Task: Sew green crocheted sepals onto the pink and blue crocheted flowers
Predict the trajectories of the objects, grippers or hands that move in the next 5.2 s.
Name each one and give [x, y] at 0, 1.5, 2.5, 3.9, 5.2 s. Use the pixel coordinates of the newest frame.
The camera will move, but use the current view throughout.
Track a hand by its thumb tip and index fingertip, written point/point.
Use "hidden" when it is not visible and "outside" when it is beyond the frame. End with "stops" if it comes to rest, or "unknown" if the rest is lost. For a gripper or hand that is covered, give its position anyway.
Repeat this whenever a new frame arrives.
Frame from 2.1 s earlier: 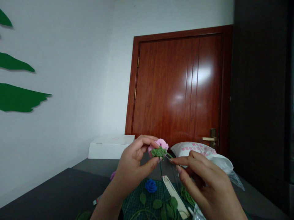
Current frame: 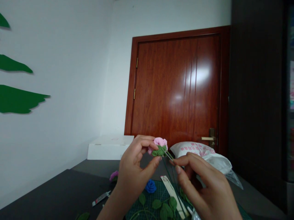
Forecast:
left hand: [155, 155]/[156, 150] [160, 158]/[159, 149] [162, 161]/[160, 149] [160, 162]/[164, 152] [162, 160]/[163, 149]
right hand: [179, 169]/[174, 172] [184, 169]/[177, 169] [182, 168]/[175, 165] [177, 158]/[172, 165] [174, 160]/[170, 162]

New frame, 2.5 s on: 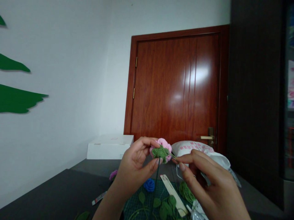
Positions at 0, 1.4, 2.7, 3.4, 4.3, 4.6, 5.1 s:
pink crocheted flower with green sepal and wire stem: [161, 151] [160, 151] [161, 149] [171, 157] [180, 189] [181, 192] [167, 156]
sewing needle threaded with green yarn: [173, 157] [171, 157] [168, 154] [172, 150] [216, 144] [221, 141] [184, 164]
left hand: [161, 160]/[159, 149] [158, 161]/[162, 151] [160, 159]/[161, 148] [170, 166]/[176, 160] [180, 200]/[184, 188] [180, 205]/[184, 191] [169, 167]/[168, 152]
right hand: [181, 166]/[174, 164] [175, 157]/[171, 164] [172, 159]/[168, 161] [179, 156]/[177, 148] [207, 143]/[208, 156] [217, 140]/[215, 154] [185, 165]/[188, 173]

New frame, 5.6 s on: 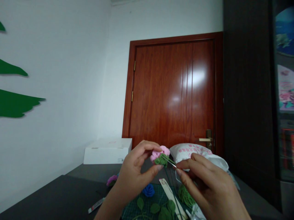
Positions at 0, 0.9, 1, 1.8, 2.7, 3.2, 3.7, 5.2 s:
pink crocheted flower with green sepal and wire stem: [160, 156] [160, 155] [160, 155] [164, 156] [161, 162] [162, 166] [166, 175] [161, 162]
sewing needle threaded with green yarn: [172, 164] [172, 161] [172, 161] [173, 162] [172, 164] [174, 165] [177, 169] [169, 162]
left hand: [160, 165]/[162, 152] [158, 163]/[162, 153] [157, 163]/[163, 153] [166, 162]/[162, 150] [161, 161]/[159, 156] [162, 168]/[165, 162] [168, 173]/[167, 169] [162, 159]/[157, 155]
right hand: [178, 171]/[176, 174] [183, 172]/[179, 175] [181, 172]/[179, 176] [181, 171]/[178, 178] [182, 164]/[177, 167] [183, 163]/[177, 167] [189, 161]/[184, 172] [171, 160]/[171, 161]

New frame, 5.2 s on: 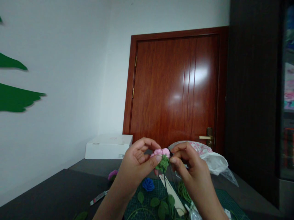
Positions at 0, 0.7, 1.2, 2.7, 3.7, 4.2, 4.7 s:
pink crocheted flower with green sepal and wire stem: [162, 158] [163, 159] [166, 161] [162, 152] [158, 150] stops
sewing needle threaded with green yarn: [170, 158] [180, 163] [190, 168] [179, 147] [170, 157] stops
left hand: [163, 155]/[158, 151] [168, 164]/[165, 153] [168, 160]/[170, 158] [166, 157]/[166, 145] [159, 154]/[161, 147] [159, 156]/[160, 149] [161, 156]/[162, 149]
right hand: [172, 156]/[172, 158] [168, 162]/[166, 162] [184, 158]/[181, 166] [169, 150]/[168, 153] [184, 166]/[178, 163] [184, 168]/[179, 166] [184, 168]/[178, 164]

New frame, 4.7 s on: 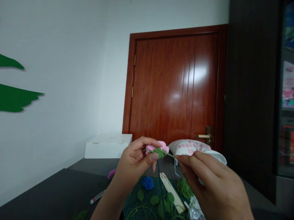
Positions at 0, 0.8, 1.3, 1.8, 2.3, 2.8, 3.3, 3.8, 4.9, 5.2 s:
sewing needle threaded with green yarn: [171, 156] [169, 155] [169, 156] [168, 154] [168, 154] [167, 154] [167, 154] [165, 152] stops
left hand: [160, 154]/[161, 147] [156, 148]/[155, 141] [159, 151]/[156, 143] [159, 152]/[153, 143] [159, 150]/[151, 146] [161, 149]/[159, 145] [158, 144]/[157, 142] [155, 141]/[155, 141] [156, 145]/[158, 145] [157, 144]/[159, 147]
right hand: [183, 166]/[177, 162] [183, 166]/[177, 163] [182, 166]/[176, 163] [179, 167]/[174, 166] [177, 166]/[173, 166] [174, 161]/[170, 164] [171, 159]/[167, 162] [171, 155]/[167, 161] [170, 154]/[165, 156] [168, 153]/[164, 156]

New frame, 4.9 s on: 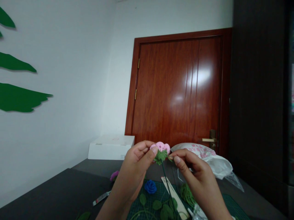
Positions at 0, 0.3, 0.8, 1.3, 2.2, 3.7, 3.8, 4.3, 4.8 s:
pink crocheted flower with green sepal and wire stem: [161, 152] [161, 152] [162, 153] [162, 154] [167, 163] [157, 153] [156, 152] [156, 154] [164, 169]
sewing needle threaded with green yarn: [169, 156] [168, 157] [170, 155] [169, 157] hidden [170, 157] [164, 163] [176, 156] [182, 149]
left hand: [161, 148]/[163, 148] [161, 147]/[163, 150] [162, 148]/[164, 149] [161, 148]/[164, 151] [171, 161]/[171, 164] [160, 149]/[159, 152] [158, 148]/[158, 150] [159, 152]/[159, 155] [169, 160]/[169, 161]
right hand: [175, 157]/[170, 160] [172, 156]/[168, 160] [176, 156]/[170, 160] [170, 156]/[169, 165] [170, 160]/[170, 162] [165, 162]/[164, 163] [158, 169]/[159, 167] [174, 155]/[174, 163] [178, 151]/[173, 154]

